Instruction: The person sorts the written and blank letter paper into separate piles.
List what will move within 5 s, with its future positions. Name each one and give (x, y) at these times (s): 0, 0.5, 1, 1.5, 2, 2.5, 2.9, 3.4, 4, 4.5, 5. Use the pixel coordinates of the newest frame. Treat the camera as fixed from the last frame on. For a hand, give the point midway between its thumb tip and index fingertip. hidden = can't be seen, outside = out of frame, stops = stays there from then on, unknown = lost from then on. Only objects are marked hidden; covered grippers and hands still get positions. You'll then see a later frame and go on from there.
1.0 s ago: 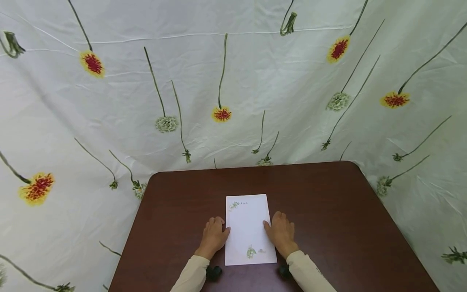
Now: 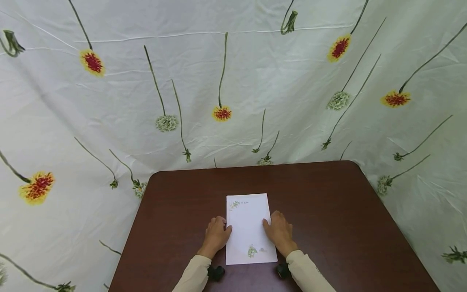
written floral letter sheet: (250, 228) (250, 228) (249, 227) (248, 224) (248, 225) (248, 225) (243, 221) (221, 219) (199, 224) (193, 230) (193, 230)
left hand: (220, 224) (220, 223) (219, 219) (219, 215) (220, 215) (220, 215) (214, 218) (190, 219) (167, 226) (161, 230) (160, 231)
right hand: (259, 219) (259, 217) (259, 215) (256, 214) (256, 215) (258, 214) (254, 214) (233, 213) (212, 218) (206, 222) (206, 222)

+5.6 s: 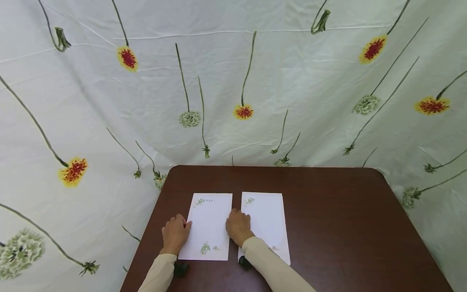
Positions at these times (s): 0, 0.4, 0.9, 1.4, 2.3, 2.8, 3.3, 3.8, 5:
left hand: (178, 224) (178, 224) (189, 217) (218, 216) (232, 224) (233, 223) (234, 219) (233, 219) (237, 217)
right hand: (222, 217) (222, 217) (236, 209) (269, 208) (273, 216) stops

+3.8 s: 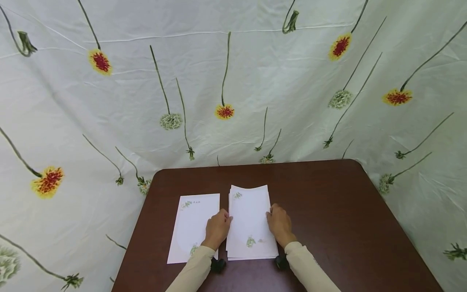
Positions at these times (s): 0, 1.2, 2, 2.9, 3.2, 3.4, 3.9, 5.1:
blank floral letter sheet: (250, 221) (251, 218) (282, 210) (306, 218) stops
left hand: (221, 218) (224, 216) (252, 210) (275, 217) (275, 217) (274, 218) (275, 220) (259, 208)
right hand: (260, 213) (260, 210) (294, 205) (317, 211) (316, 212) (316, 214) (317, 214) (299, 204)

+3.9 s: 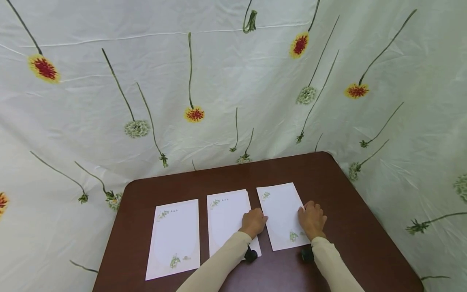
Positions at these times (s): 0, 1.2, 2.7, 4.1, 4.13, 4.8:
left hand: (255, 220) (237, 210) (201, 220) (201, 215) stops
right hand: (294, 209) (276, 201) (241, 217) (239, 210) stops

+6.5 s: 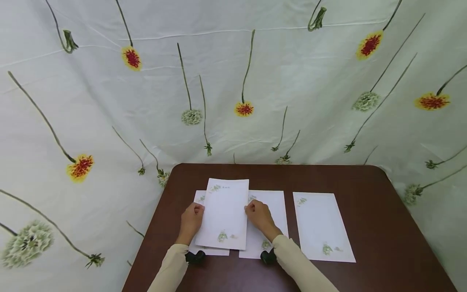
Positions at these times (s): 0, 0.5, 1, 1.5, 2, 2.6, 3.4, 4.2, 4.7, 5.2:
written floral letter sheet: (225, 213) (213, 217) (211, 219) stops
left hand: (194, 207) (182, 213) (180, 215) (180, 216) (179, 216) (206, 212) (233, 215) (235, 216) (235, 215) (236, 209)
right hand: (238, 209) (226, 212) (224, 214) (223, 213) (225, 213) (254, 206) (276, 210) (276, 211) (275, 210) (273, 207)

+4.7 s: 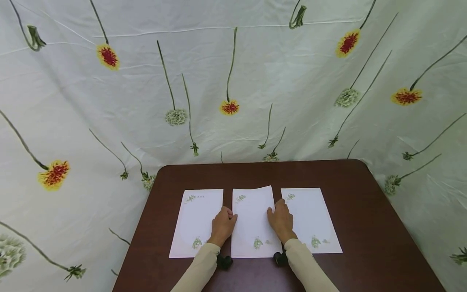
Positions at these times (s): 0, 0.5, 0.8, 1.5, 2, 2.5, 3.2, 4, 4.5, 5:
blank floral letter sheet: (255, 221) (254, 220) (253, 220) (254, 217) (267, 211) (291, 211) (306, 216) stops
left hand: (225, 215) (225, 209) (226, 208) (227, 205) (238, 204) (261, 203) (276, 208) (276, 212) (276, 212) (269, 210)
right hand: (264, 207) (262, 205) (261, 205) (263, 203) (277, 200) (303, 202) (318, 205) (317, 207) stops

